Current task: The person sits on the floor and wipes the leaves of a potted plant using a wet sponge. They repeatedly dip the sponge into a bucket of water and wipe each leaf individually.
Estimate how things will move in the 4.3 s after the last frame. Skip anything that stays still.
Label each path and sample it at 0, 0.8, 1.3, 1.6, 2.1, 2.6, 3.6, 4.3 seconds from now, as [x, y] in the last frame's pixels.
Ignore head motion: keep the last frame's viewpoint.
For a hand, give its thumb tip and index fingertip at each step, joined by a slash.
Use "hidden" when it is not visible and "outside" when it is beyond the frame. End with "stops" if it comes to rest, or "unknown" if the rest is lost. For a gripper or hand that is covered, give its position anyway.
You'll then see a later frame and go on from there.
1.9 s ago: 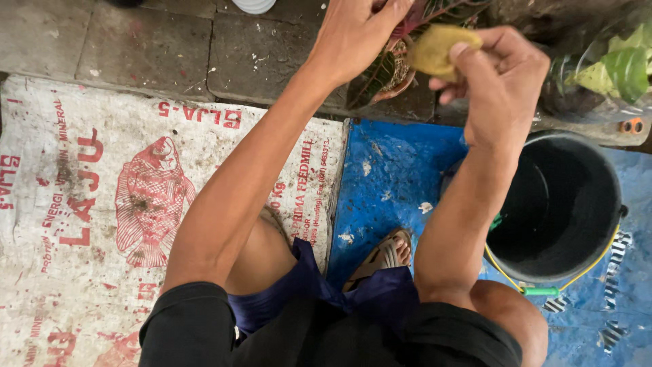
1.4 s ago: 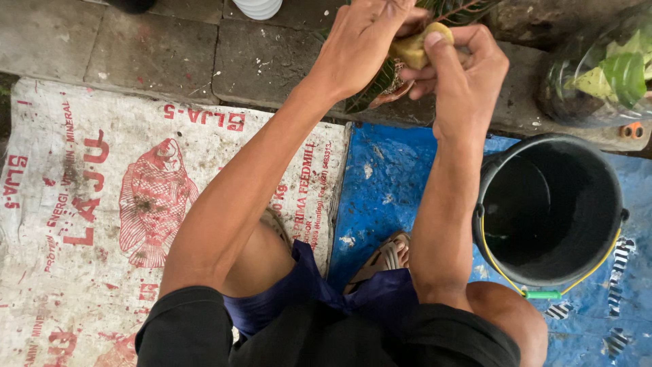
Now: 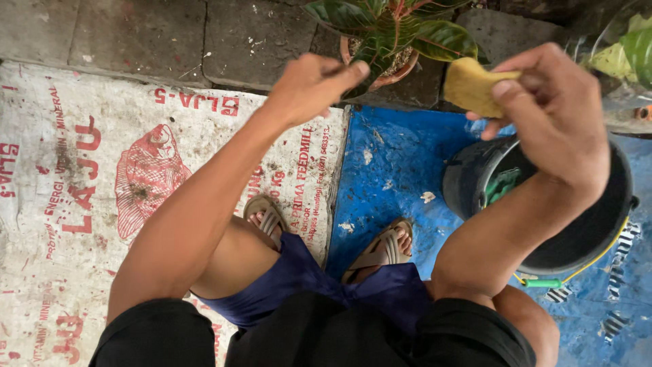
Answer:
yellow sponge: [475, 88] [362, 72] [375, 34] [371, 20] [352, 71] [345, 81] [360, 110] [378, 77]
left hand: [360, 70]/[345, 88] [334, 23]/[390, 31] [316, 34]/[362, 28] [322, 33]/[371, 31] [316, 24]/[376, 25] [314, 18]/[371, 21] [344, 34]/[379, 34] [345, 51]/[360, 48]
right hand: [498, 83]/[496, 69] [367, 81]/[370, 68] [371, 54]/[374, 45] [374, 45]/[377, 33] [365, 83]/[363, 69] [356, 82]/[358, 74] [381, 120]/[383, 107] [393, 99]/[397, 83]

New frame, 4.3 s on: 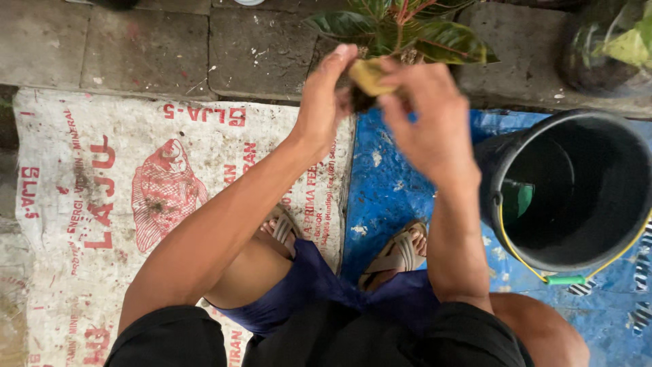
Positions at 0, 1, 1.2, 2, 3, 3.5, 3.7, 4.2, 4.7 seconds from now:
yellow sponge: [371, 76] [449, 141] [419, 110] [390, 44] [397, 109] [392, 61] [387, 68] [385, 65] [380, 81]
left hand: [338, 52]/[356, 48] [387, 123]/[390, 86] [371, 119]/[376, 68] [372, 77]/[381, 57] [377, 67]/[379, 67] [372, 67]/[376, 69] [355, 31]/[360, 41] [362, 31]/[371, 37] [363, 36]/[368, 49]
right hand: [388, 98]/[391, 81] [467, 135]/[467, 133] [441, 104]/[439, 99] [389, 66]/[402, 39] [414, 116]/[412, 102] [384, 73]/[394, 48] [386, 67]/[393, 45] [380, 81]/[395, 50] [376, 98]/[388, 70]

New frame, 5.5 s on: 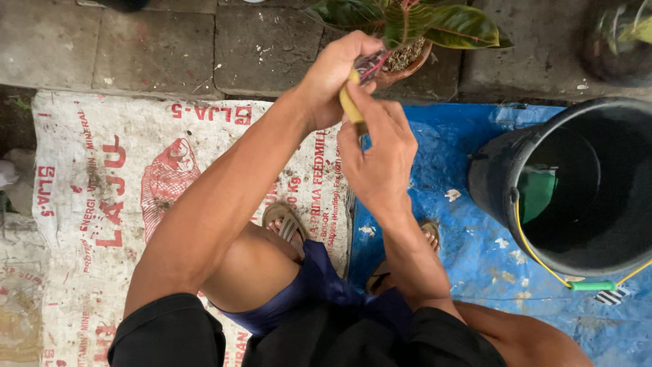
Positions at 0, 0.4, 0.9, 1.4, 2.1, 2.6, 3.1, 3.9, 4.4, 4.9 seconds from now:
yellow sponge: [351, 100] [445, 119] [447, 95] [435, 103] [440, 143] [439, 87] [375, 54] [375, 48] [367, 69] [359, 78]
left hand: [373, 45]/[372, 56] [376, 78]/[383, 54] [336, 84]/[341, 71] [372, 43]/[372, 47] [348, 64]/[354, 51] [352, 51]/[385, 64] [353, 38]/[396, 37] [340, 57]/[389, 41] [334, 48]/[383, 34] [332, 41]/[381, 27]
right hand: [355, 118]/[357, 85] [456, 120]/[452, 97] [450, 79]/[455, 74] [440, 79]/[447, 62] [444, 124]/[444, 110] [448, 80]/[432, 70] [388, 72]/[381, 45] [387, 61]/[378, 54] [380, 78]/[368, 69] [375, 85]/[365, 78]

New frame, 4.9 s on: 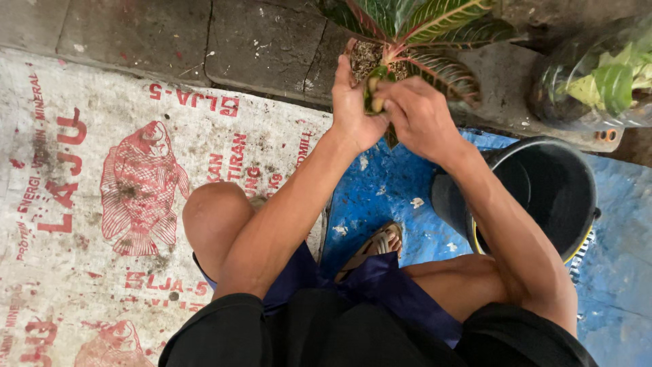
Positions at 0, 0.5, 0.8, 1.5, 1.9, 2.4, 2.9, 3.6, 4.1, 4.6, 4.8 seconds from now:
yellow sponge: [376, 94] [401, 127] [415, 145] [404, 75] [392, 71] [380, 100] [400, 89] [387, 87] [382, 90] [419, 166] [442, 157]
left hand: [342, 55]/[391, 52] [359, 49]/[390, 63] [394, 110]/[390, 73] [383, 88]/[390, 85] [383, 61]/[394, 71] [380, 63]/[380, 77] [376, 63]/[386, 70] [375, 62]/[390, 68] [380, 61]/[389, 75] [390, 89]/[391, 73] [365, 85]/[366, 75]
right hand: [390, 102]/[382, 94] [422, 126]/[408, 120] [431, 132]/[424, 135] [409, 79]/[403, 69] [399, 92]/[398, 69] [387, 121]/[386, 102] [410, 85]/[407, 84] [387, 108]/[390, 92] [382, 111]/[381, 98] [433, 170]/[430, 163] [452, 158]/[453, 152]

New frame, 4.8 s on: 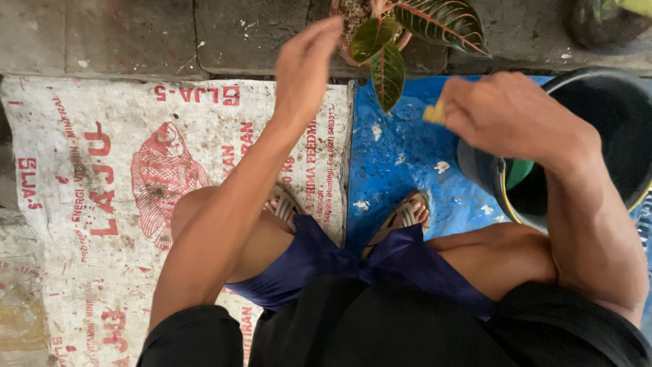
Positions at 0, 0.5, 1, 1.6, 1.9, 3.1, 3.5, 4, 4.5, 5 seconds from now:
yellow sponge: [436, 113] [382, 72] [363, 89] [360, 71] [358, 60] [345, 82] [341, 84] [399, 104] [442, 106] [414, 59]
left hand: [333, 40]/[339, 25] [331, 62]/[374, 54] [319, 49]/[375, 40] [316, 41]/[373, 28] [312, 42]/[366, 27] [304, 42]/[358, 26] [304, 39]/[362, 21] [333, 49]/[354, 30] [401, 116]/[381, 60] [382, 109]/[376, 50]
right hand: [447, 113]/[451, 104] [401, 78]/[393, 62] [381, 92]/[377, 86] [375, 54]/[378, 52] [370, 62]/[374, 62] [367, 84]/[362, 81] [359, 92]/[349, 83] [422, 97]/[410, 92] [451, 96]/[452, 93] [432, 50]/[416, 51]

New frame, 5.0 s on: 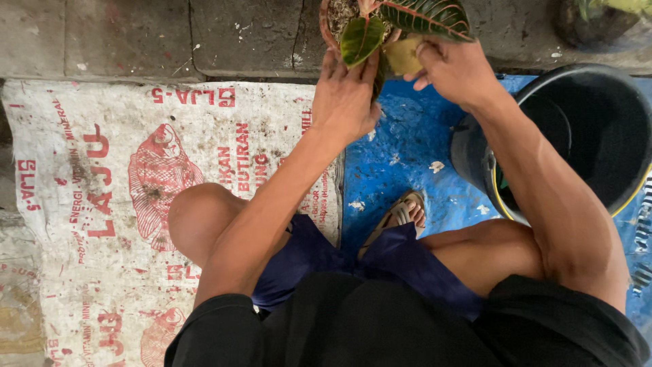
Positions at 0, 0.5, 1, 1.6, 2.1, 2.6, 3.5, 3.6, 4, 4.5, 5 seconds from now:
yellow sponge: [404, 55] [366, 32] [377, 30] [344, 35] [342, 60] [387, 58] [371, 52] [356, 70] [360, 64] [360, 83] [410, 120]
left hand: [375, 104]/[368, 47] [351, 49]/[358, 62] [342, 48]/[348, 49] [359, 64]/[366, 62] [328, 27]/[351, 33] [336, 39]/[358, 36] [335, 35]/[350, 33] [335, 33]/[352, 33] [344, 36]/[363, 32] [344, 40]/[360, 39] [370, 99]/[367, 63]
right hand: [421, 46]/[407, 48] [376, 53]/[378, 26] [387, 28]/[380, 24] [373, 52]/[359, 30] [359, 88]/[345, 59] [396, 57]/[391, 57] [376, 65]/[374, 53] [365, 83]/[366, 78] [370, 75]/[363, 56] [375, 85]/[361, 74] [422, 120]/[415, 115]

